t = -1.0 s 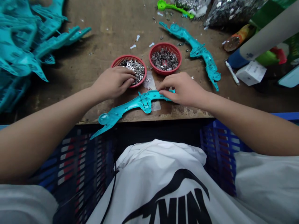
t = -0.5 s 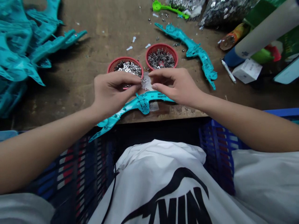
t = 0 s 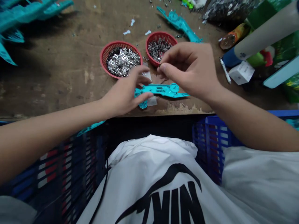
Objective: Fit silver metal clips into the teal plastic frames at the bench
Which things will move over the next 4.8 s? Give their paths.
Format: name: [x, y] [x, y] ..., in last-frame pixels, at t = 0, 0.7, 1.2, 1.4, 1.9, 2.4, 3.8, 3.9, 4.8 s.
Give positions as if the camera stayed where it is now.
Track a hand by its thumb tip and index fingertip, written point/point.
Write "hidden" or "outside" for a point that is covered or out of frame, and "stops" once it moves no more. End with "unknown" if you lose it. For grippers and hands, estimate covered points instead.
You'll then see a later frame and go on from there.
teal plastic frame: [139, 96] [137, 99] [137, 100] [136, 100] [132, 100] [133, 99] [196, 38] [195, 41] [208, 40]
small orange and yellow screwdriver: hidden [172, 73] [166, 79] [164, 77] [164, 79] [165, 81] [168, 73] stops
left hand: [151, 98]/[153, 81] [143, 116]/[151, 112] [147, 107]/[149, 101] [145, 102]/[147, 98] [146, 99]/[149, 98] [144, 99]/[153, 91] [55, 29]/[20, 28] unknown
right hand: [158, 71]/[153, 74] [159, 95]/[155, 99] [171, 77]/[168, 82] [169, 79]/[166, 79] [163, 94]/[165, 99] [161, 87]/[162, 86] [202, 63]/[205, 52] [198, 65]/[201, 55] [209, 16]/[203, 23]

